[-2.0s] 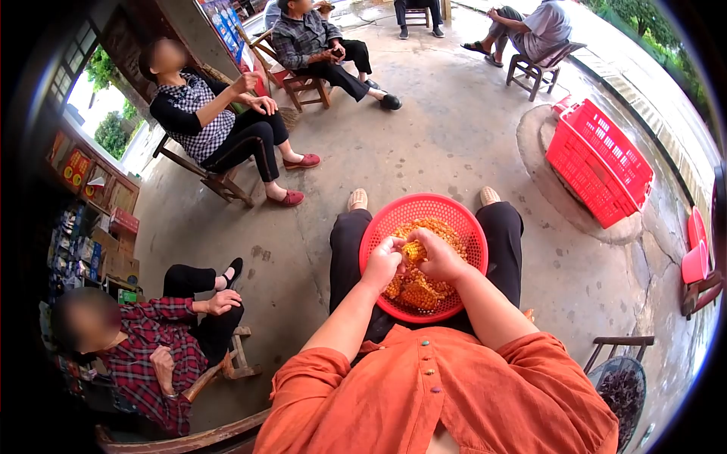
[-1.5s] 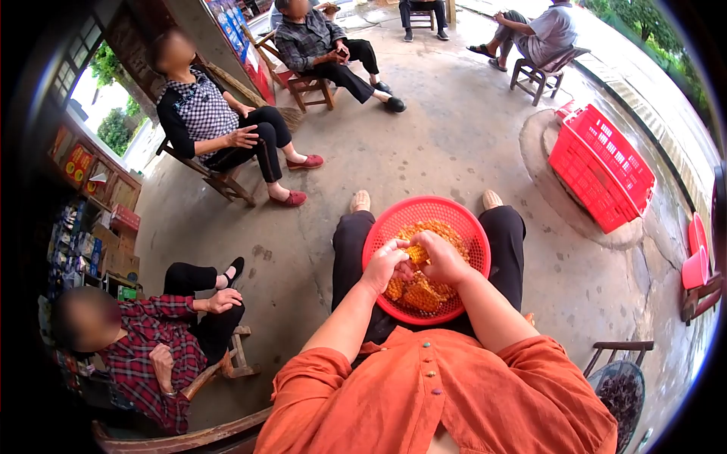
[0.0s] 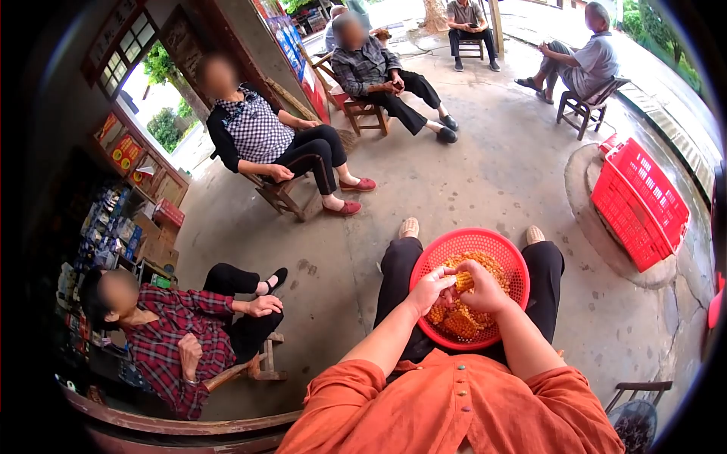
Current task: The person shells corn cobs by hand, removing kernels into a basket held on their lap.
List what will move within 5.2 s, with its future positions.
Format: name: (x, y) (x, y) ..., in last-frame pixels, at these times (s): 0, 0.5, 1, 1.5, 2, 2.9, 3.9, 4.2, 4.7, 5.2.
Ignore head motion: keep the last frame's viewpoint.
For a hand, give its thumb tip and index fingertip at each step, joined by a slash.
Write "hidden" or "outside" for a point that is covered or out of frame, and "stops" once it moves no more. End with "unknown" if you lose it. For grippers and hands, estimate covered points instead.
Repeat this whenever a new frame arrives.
right hand: (464, 292)/(460, 270) (461, 291)/(460, 269) (466, 291)/(460, 271) (462, 290)/(462, 269) (466, 291)/(464, 271) (468, 298)/(461, 280) (467, 300)/(462, 284) (467, 302)/(462, 285) (468, 300)/(464, 280) (468, 301)/(462, 275)

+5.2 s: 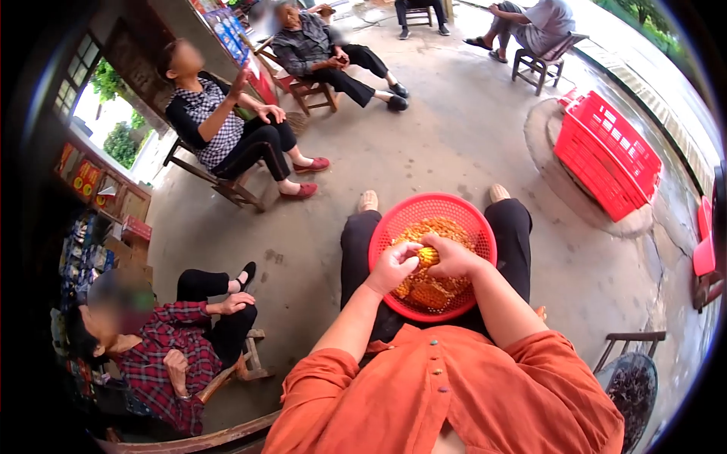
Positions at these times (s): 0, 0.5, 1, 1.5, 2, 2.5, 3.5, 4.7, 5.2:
partly shelled yellow corn cob: (427, 257) (427, 258) (426, 262) (426, 264) (425, 262) (428, 253) (428, 274) (421, 274) (428, 263)
right hand: (431, 270)/(421, 244) (431, 272)/(423, 249) (431, 273)/(423, 248) (430, 275)/(421, 253) (428, 272)/(422, 251) (428, 267)/(425, 240) (430, 285)/(428, 262) (427, 286)/(421, 267) (431, 256)/(431, 235)

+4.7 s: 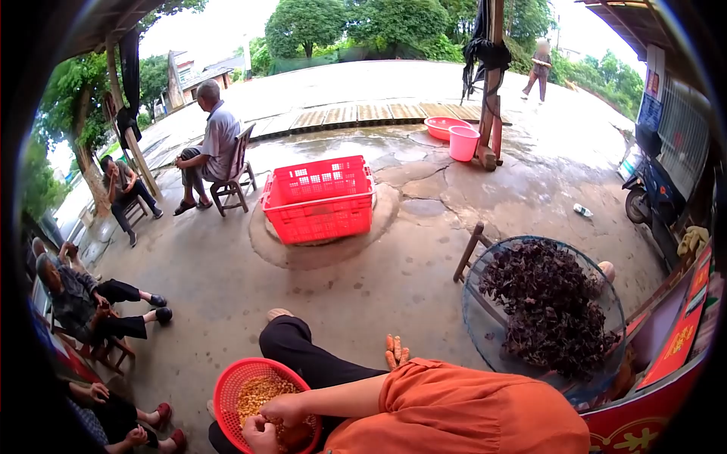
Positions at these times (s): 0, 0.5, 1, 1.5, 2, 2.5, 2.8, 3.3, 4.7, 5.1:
partly shelled yellow corn cob: (274, 424) (266, 415) (259, 405) (263, 412) (262, 410) (266, 413) stops
right hand: (287, 426)/(269, 421) (263, 409)/(247, 398) (268, 413)/(251, 400) (272, 418)/(255, 410) (273, 419)/(255, 407) (275, 418)/(261, 411) (276, 420)/(263, 412) (277, 421)/(261, 413) (270, 418)/(252, 408) (271, 418)/(256, 413)

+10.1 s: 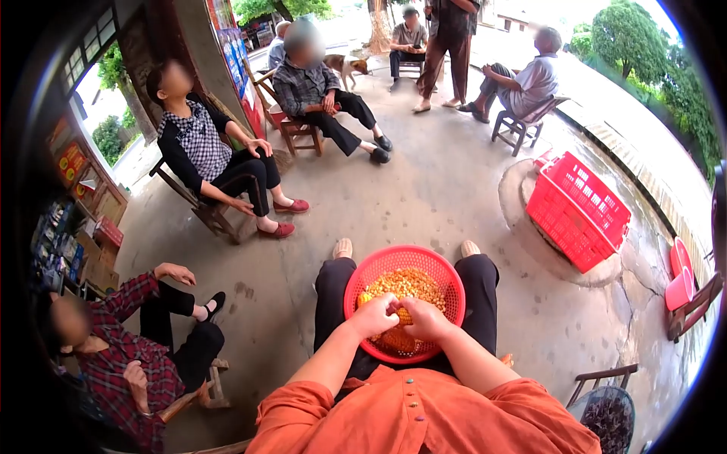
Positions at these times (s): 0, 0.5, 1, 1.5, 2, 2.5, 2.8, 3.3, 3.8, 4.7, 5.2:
partly shelled yellow corn cob: (403, 314) (405, 311) (404, 313) (407, 305) (410, 296) (408, 302) (407, 303) (403, 306) (406, 304) (408, 311) (409, 305)
left hand: (396, 317)/(399, 306) (400, 311)/(401, 304) (396, 307)/(399, 300) (403, 301)/(403, 297) (392, 295)/(396, 292) (396, 299)/(397, 293) (395, 300)/(396, 295) (395, 302)/(395, 297) (393, 302)/(396, 296) (402, 306)/(405, 298) (402, 306)/(405, 298)
right hand: (405, 326)/(399, 306) (405, 323)/(402, 305) (401, 324)/(400, 304) (401, 316)/(405, 295) (406, 307)/(408, 287) (407, 312)/(405, 289) (407, 312)/(404, 292) (413, 315)/(402, 297) (410, 313)/(405, 294) (404, 324)/(405, 304) (404, 319)/(407, 301)

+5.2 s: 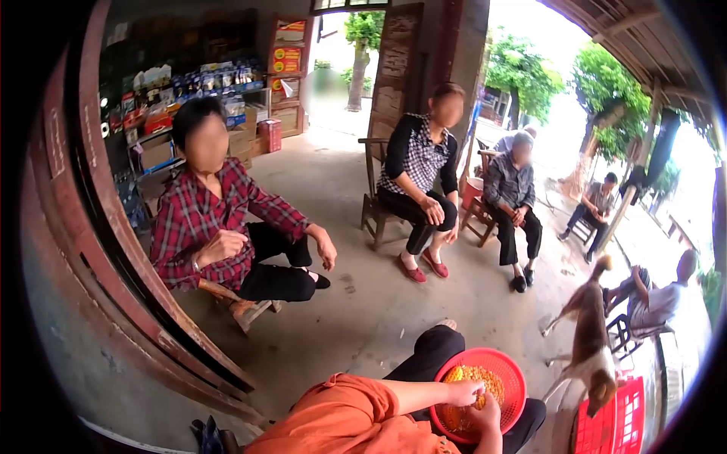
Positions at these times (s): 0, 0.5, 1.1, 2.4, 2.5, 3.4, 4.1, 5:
partly shelled yellow corn cob: (479, 400) (473, 405) (470, 415) (466, 405) (469, 403) (567, 335) (652, 324) (533, 268)
left hand: (474, 397)/(480, 394) (466, 400)/(474, 400) (466, 408)/(467, 409) (465, 398)/(470, 400) (468, 396)/(471, 396) (416, 229)/(426, 238) (662, 301)/(658, 302) (386, 152)/(392, 154)
right hand: (468, 406)/(480, 396) (460, 410)/(469, 399) (455, 420)/(460, 409) (457, 407)/(467, 398) (461, 406)/(472, 397) (576, 320)/(569, 326) (666, 320)/(659, 312) (529, 269)/(522, 258)

